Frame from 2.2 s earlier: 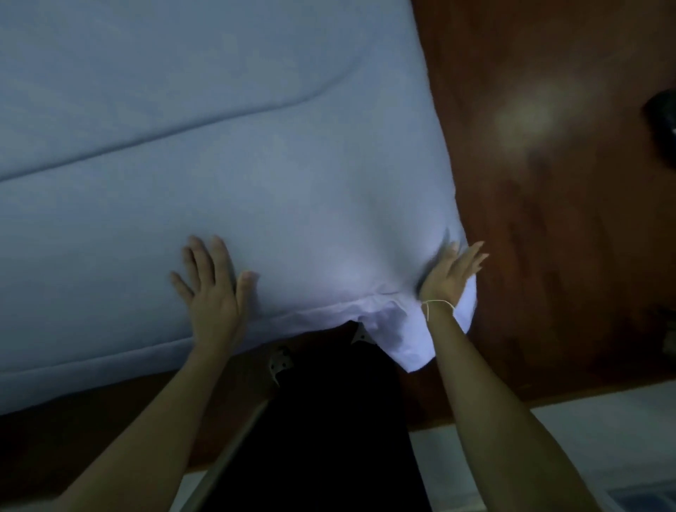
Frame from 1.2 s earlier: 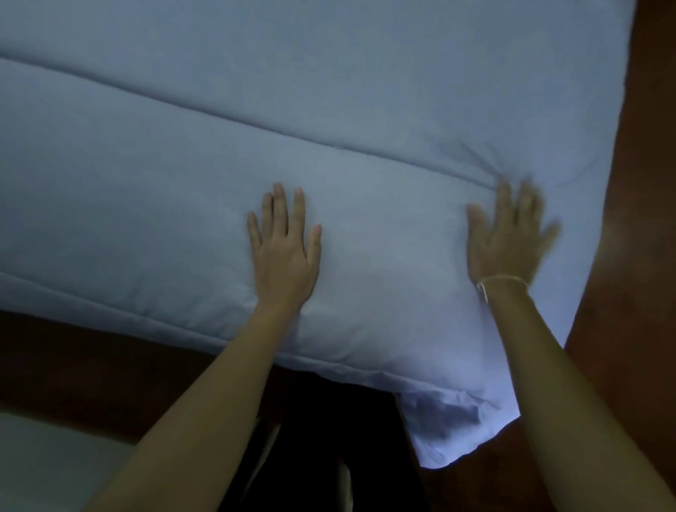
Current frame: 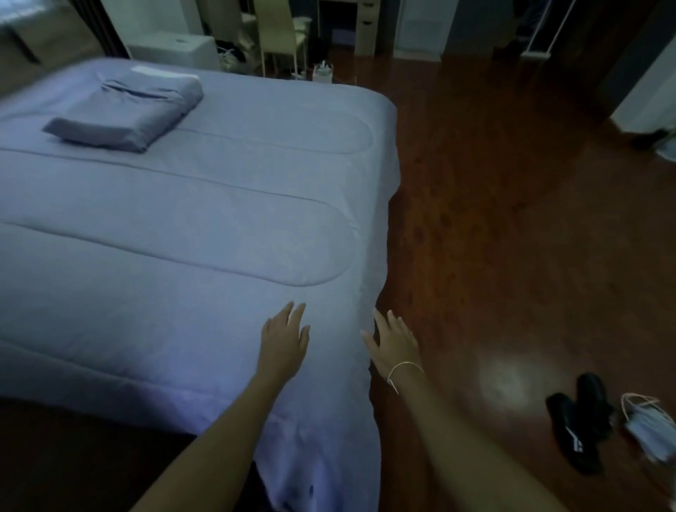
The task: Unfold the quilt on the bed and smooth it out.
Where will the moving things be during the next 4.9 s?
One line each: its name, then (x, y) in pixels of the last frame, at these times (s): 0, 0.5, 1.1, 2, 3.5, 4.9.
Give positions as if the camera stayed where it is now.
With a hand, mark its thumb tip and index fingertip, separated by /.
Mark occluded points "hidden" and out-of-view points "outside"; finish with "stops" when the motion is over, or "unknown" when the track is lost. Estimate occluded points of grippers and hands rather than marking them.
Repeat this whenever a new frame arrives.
lavender quilt: (190, 232) (190, 232) (190, 232) (190, 232) (322, 126) (342, 106)
left hand: (306, 327)/(299, 312) (366, 288)/(357, 271) (403, 190)/(392, 180) (380, 109)/(370, 105) (374, 104)/(363, 108) (389, 121)/(381, 114)
right hand: (366, 329)/(378, 307) (424, 301)/(438, 280) (443, 189)/(448, 179) (413, 105)/(410, 92) (380, 105)/(378, 109) (365, 94)/(357, 90)

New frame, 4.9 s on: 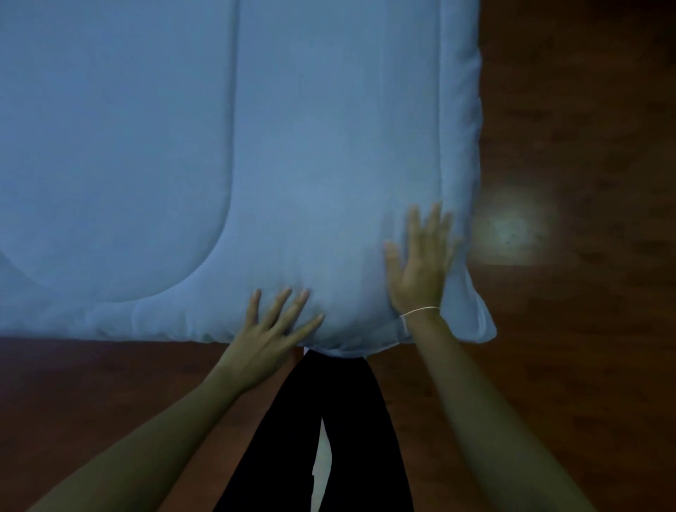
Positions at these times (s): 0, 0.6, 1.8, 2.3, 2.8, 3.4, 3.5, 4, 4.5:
lavender quilt: (232, 169) (227, 173) (127, 37) stops
left hand: (288, 337)/(317, 310) (314, 216)/(299, 176) (526, 173)/(503, 142) (642, 68)/(628, 19) outside outside outside outside outside
right hand: (390, 242)/(415, 210) (354, 196)/(364, 164) (660, 186)/(661, 139) outside outside outside outside outside outside

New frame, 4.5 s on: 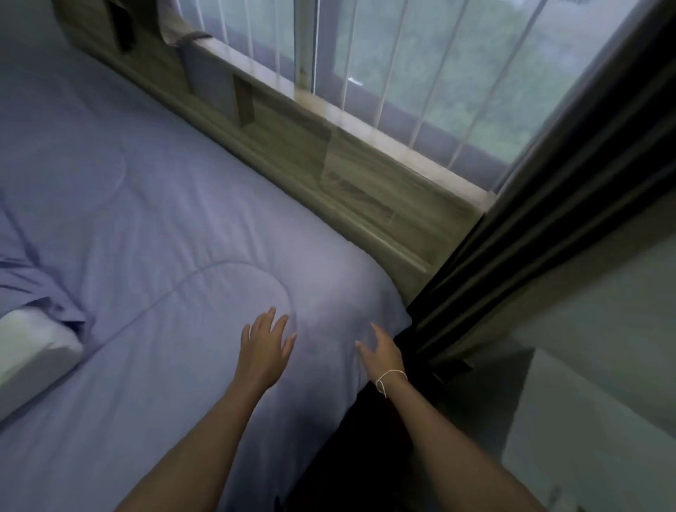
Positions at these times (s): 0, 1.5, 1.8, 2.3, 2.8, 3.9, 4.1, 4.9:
lavender quilt: (169, 296) (228, 315) (244, 313) (223, 317) (229, 315) (233, 332) (233, 326) (191, 326)
left hand: (292, 335)/(284, 318) (334, 275)/(323, 255) (333, 275)/(323, 255) (342, 309)/(338, 285) (340, 294)/(344, 280) (328, 273)/(317, 251) (329, 272)/(317, 250) (336, 370)/(334, 342)
right hand: (353, 343)/(370, 326) (379, 317)/(373, 323) (377, 291)/(379, 282) (383, 311)/(388, 307) (388, 290)/(391, 282) (383, 332)/(378, 334) (385, 320)/(389, 323) (364, 329)/(378, 319)

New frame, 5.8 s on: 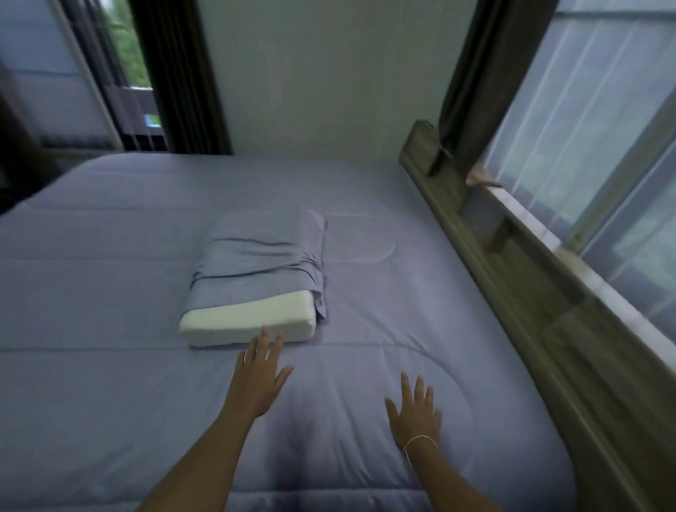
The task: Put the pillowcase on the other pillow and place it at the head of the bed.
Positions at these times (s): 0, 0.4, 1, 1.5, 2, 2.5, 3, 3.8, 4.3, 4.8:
white pillow in lavender pillowcase: (259, 274) (259, 274) (278, 287) (277, 283) (271, 300) (267, 303) (267, 321) (261, 346) stops
left hand: (292, 360)/(276, 333) (243, 356)/(230, 328) (216, 334)/(206, 309) (207, 327)/(200, 323) (191, 352)/(180, 345) (160, 375)/(158, 376) (171, 410)/(152, 404) (94, 511)/(90, 496) (197, 363)/(193, 348) (227, 324)/(221, 311)
right hand: (389, 395)/(407, 371) (318, 371)/(330, 334) (278, 344)/(286, 298) (281, 326)/(286, 309) (305, 322)/(309, 310) (322, 366)/(321, 362) (313, 418)/(329, 388) (356, 450)/(363, 442) (271, 352)/(282, 331) (287, 298)/(291, 284)

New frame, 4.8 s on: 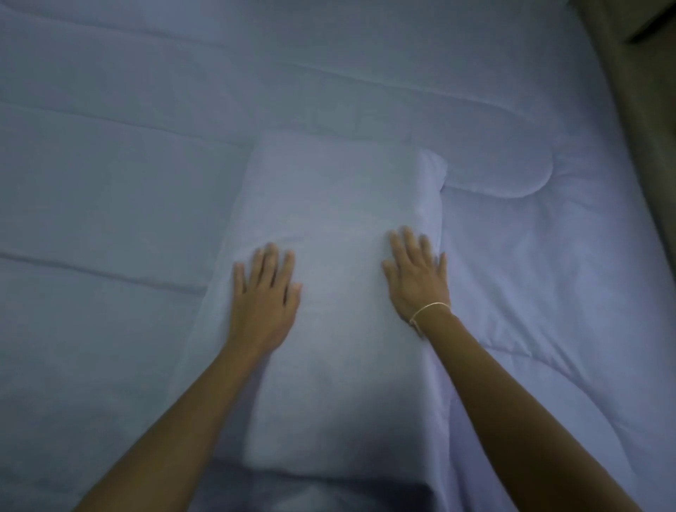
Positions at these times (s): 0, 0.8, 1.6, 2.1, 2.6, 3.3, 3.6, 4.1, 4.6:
white pillow in lavender pillowcase: (333, 301) (333, 301) (333, 301) (333, 301) (331, 302) (358, 333) (501, 358) outside outside
left hand: (293, 287)/(284, 258) (309, 233)/(303, 204) (300, 395)/(295, 357) (227, 349)/(217, 314) (249, 272)/(225, 281) (278, 324)/(270, 343) (428, 331)/(414, 347) outside/(656, 376) outside
right hand: (391, 260)/(398, 232) (337, 181)/(348, 158) (365, 359)/(388, 318) (422, 382)/(460, 354) (388, 294)/(415, 307) (447, 357)/(455, 366) outside outside outside

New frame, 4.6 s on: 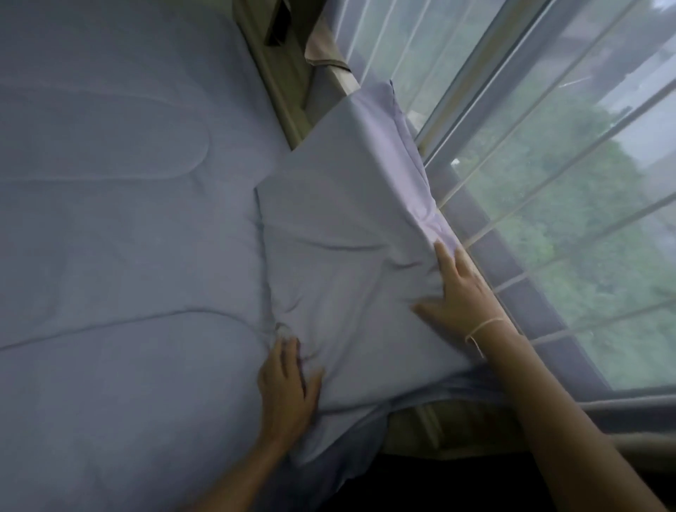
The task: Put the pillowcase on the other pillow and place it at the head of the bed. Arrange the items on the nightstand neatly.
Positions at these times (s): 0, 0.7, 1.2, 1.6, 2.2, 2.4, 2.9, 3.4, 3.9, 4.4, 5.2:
white pillow in lavender pillowcase: (359, 269) (378, 275) (365, 274) (366, 272) (369, 267) stops
left hand: (319, 368)/(295, 344) (328, 444)/(332, 423) (365, 317)/(368, 314) (437, 221)/(435, 219) (302, 236)/(293, 226) (298, 265)/(289, 250) (340, 344)/(312, 316) (305, 380)/(291, 340) (171, 443)/(192, 385) outside/(204, 439) outside
right hand: (411, 306)/(437, 240) (533, 371)/(521, 356) (440, 291)/(465, 263) (488, 326)/(503, 307) (344, 306)/(350, 269) (339, 371)/(331, 343) (414, 313)/(430, 277) (398, 399)/(431, 350) (305, 497)/(363, 443) outside outside

